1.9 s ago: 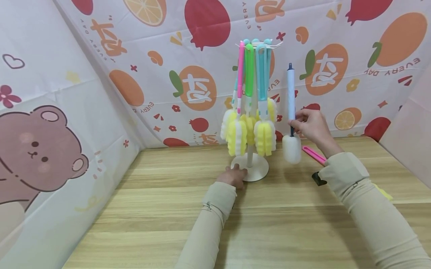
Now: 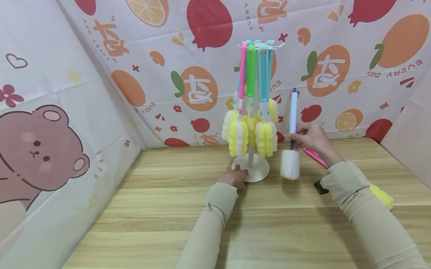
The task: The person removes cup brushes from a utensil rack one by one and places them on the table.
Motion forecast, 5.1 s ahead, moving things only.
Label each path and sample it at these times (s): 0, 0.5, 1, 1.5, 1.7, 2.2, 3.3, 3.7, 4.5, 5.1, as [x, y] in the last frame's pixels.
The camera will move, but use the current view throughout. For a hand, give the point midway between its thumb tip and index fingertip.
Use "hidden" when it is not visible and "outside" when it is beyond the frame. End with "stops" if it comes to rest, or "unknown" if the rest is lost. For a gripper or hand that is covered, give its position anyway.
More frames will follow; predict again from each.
white sponge brush with pale blue handle: [292, 137] [292, 141] [292, 147] [293, 151] [292, 155] [291, 160] [290, 168] [290, 173] [292, 179] [293, 180]
right hand: [280, 136] [280, 139] [280, 145] [280, 149] [280, 152] [278, 157] [277, 165] [277, 169] [279, 176] [280, 177]

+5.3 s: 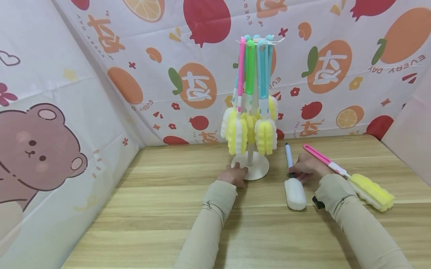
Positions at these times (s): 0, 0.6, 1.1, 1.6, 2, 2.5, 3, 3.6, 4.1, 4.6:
right hand: [280, 175] [282, 172] [280, 166] [278, 160] [276, 154] [276, 151] [274, 148] [272, 143] [272, 140] [271, 137]

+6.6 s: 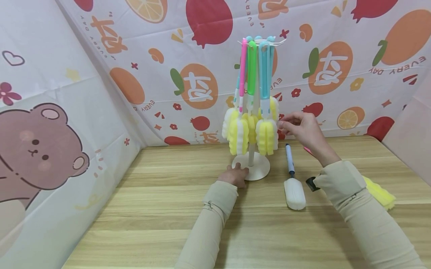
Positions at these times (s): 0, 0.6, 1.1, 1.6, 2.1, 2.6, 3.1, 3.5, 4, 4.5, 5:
right hand: [269, 123] [268, 119] [265, 115] [260, 112] [258, 110] [254, 110] [253, 113] [253, 113] [254, 113] [255, 114] [258, 115]

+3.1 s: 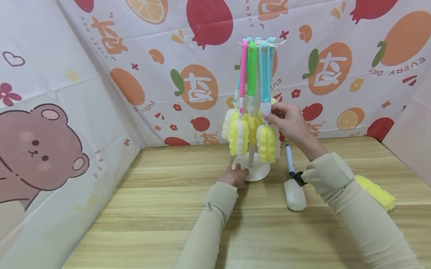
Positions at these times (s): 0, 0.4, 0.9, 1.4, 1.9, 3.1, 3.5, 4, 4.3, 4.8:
yellow sponge brush with teal handle: [266, 107] [266, 107] [268, 106] [268, 108] [272, 108] [296, 116] [301, 123] [306, 128] [305, 132] [306, 136]
right hand: [253, 113] [253, 113] [254, 113] [255, 115] [258, 115] [284, 119] [289, 124] [293, 128] [293, 130] [294, 135]

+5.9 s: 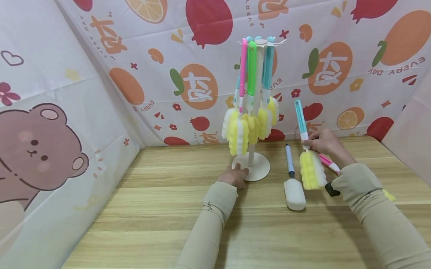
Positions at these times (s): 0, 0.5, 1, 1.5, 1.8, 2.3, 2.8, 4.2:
white sponge brush with pale blue handle: [292, 179] [292, 179] [292, 179] [292, 179] [292, 179] [292, 179] [292, 182] [285, 184]
yellow sponge brush with teal handle: [306, 146] [305, 151] [305, 154] [306, 160] [307, 163] [307, 169] [306, 173] [300, 182]
right hand: [294, 144] [294, 149] [293, 153] unknown

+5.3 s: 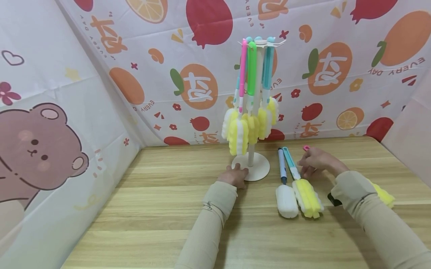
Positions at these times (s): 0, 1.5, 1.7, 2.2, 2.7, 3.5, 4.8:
right hand: [289, 167] [284, 143] [282, 142] [281, 136] [278, 128] [274, 116] [261, 102]

